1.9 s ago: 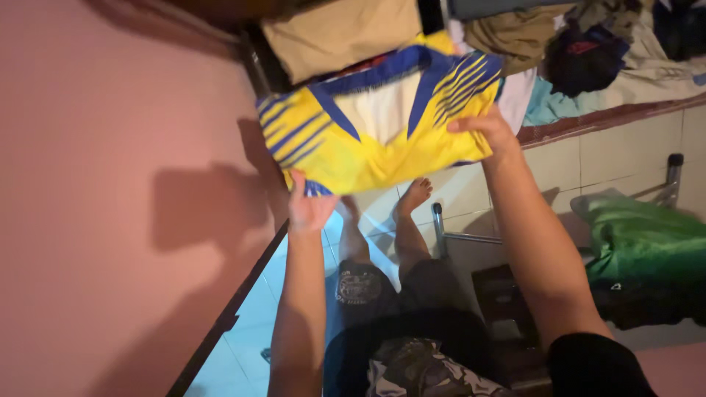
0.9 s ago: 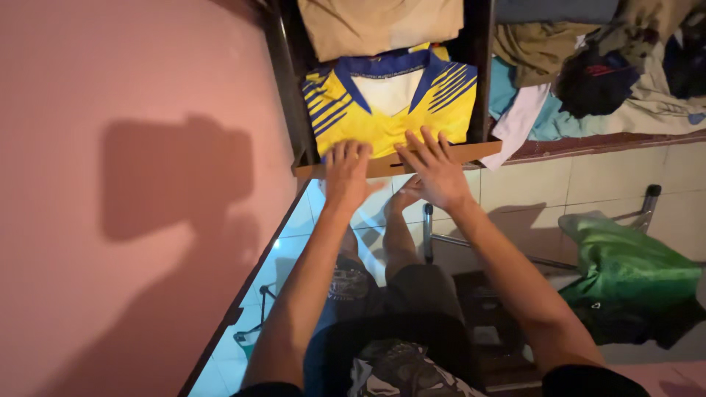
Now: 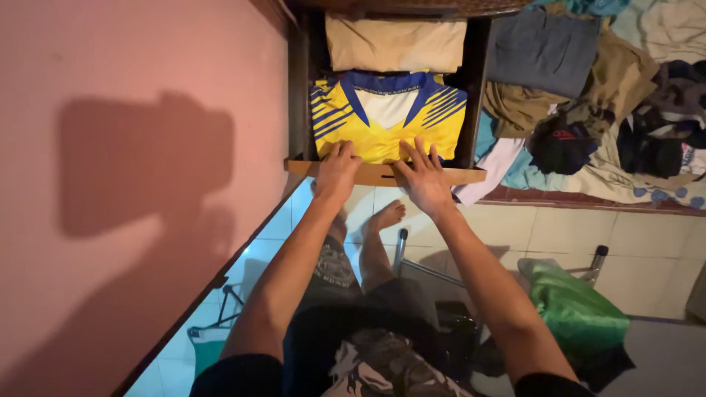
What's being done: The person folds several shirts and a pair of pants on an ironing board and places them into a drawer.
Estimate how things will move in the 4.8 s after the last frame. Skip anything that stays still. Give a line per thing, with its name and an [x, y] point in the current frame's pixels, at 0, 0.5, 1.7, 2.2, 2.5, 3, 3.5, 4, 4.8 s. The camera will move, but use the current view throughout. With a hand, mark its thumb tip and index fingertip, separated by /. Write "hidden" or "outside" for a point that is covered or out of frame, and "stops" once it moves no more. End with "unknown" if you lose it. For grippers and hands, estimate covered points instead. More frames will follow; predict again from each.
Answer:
yellow and blue jersey: [388, 119] [393, 87] [460, 48] hidden hidden hidden hidden hidden hidden
folded gray pants: [543, 53] [543, 53] [543, 53] [543, 53] [543, 53] [543, 53] [526, 60] [524, 61] [552, 119]
lower brown-fronted drawer: [386, 174] [392, 141] [383, 97] [388, 66] [385, 50] stops
left hand: [350, 171]/[356, 167] [358, 128]/[361, 126] [315, 47]/[287, 33] [304, 77]/[284, 57] [357, 81]/[350, 70] [377, 57]/[390, 44] [382, 118]/[394, 121] [395, 122]/[406, 129] [480, 99]/[489, 122]
right hand: [401, 177]/[396, 162] [405, 135]/[397, 120] [382, 109]/[386, 78] [388, 63]/[390, 51] [389, 63]/[409, 44] [482, 124]/[479, 127] [530, 83]/[523, 95] [520, 74]/[512, 88] [497, 165]/[500, 163]

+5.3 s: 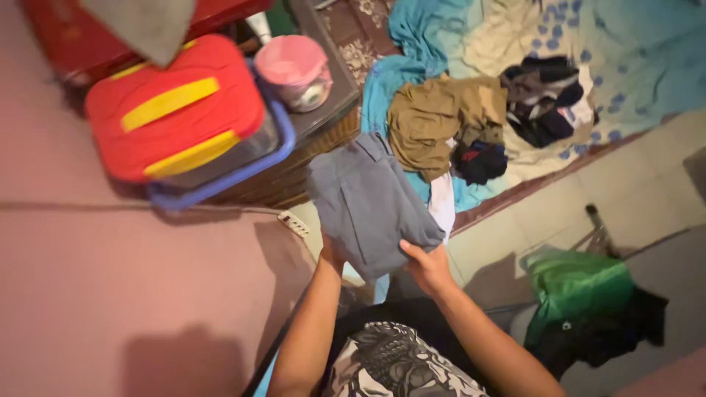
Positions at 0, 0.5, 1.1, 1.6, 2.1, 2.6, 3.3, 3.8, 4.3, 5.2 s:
folded gray pants: [373, 205] [286, 284] [278, 321] [328, 320] [353, 301] [382, 284] [299, 260] [307, 243] [321, 229] [316, 215]
upper brown-fronted drawer: [292, 163] [292, 163] [313, 165] [351, 277] [347, 290] stops
folded dark brown garment: hidden hidden hidden [285, 250] [285, 250] [285, 250] hidden hidden hidden [324, 198]
left hand: [320, 193]/[354, 181] [262, 268]/[295, 241] [267, 298]/[296, 270] [310, 289]/[341, 275] [353, 278]/[382, 275] [315, 250]/[354, 255] [280, 261]/[252, 236] [275, 243]/[259, 224] [327, 223]/[315, 208] [318, 231]/[304, 218]
right hand: [403, 242]/[409, 212] [335, 217]/[345, 192] [316, 193]/[318, 191] [353, 297]/[348, 290] [389, 276]/[383, 266] [431, 216]/[424, 202] [365, 247]/[366, 220] [346, 271]/[329, 245] [342, 232]/[353, 182] [346, 243]/[346, 195]

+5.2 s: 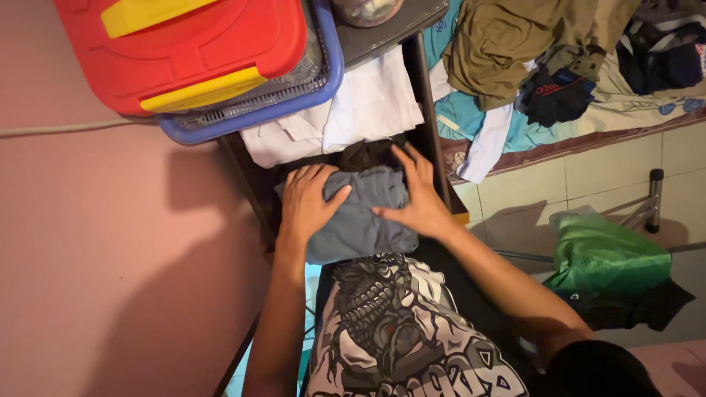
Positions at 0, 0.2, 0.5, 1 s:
folded gray pants: [355, 214] [355, 212] [352, 238] [360, 207]
folded dark brown garment: [364, 157] [357, 157] [346, 177] [347, 157]
left hand: [349, 188]/[335, 168] [345, 194]/[330, 174] [342, 229]/[323, 200] [342, 199]/[327, 174]
right hand: [378, 209]/[390, 153] [375, 209]/[379, 155] [378, 246]/[362, 203] [366, 190]/[390, 139]

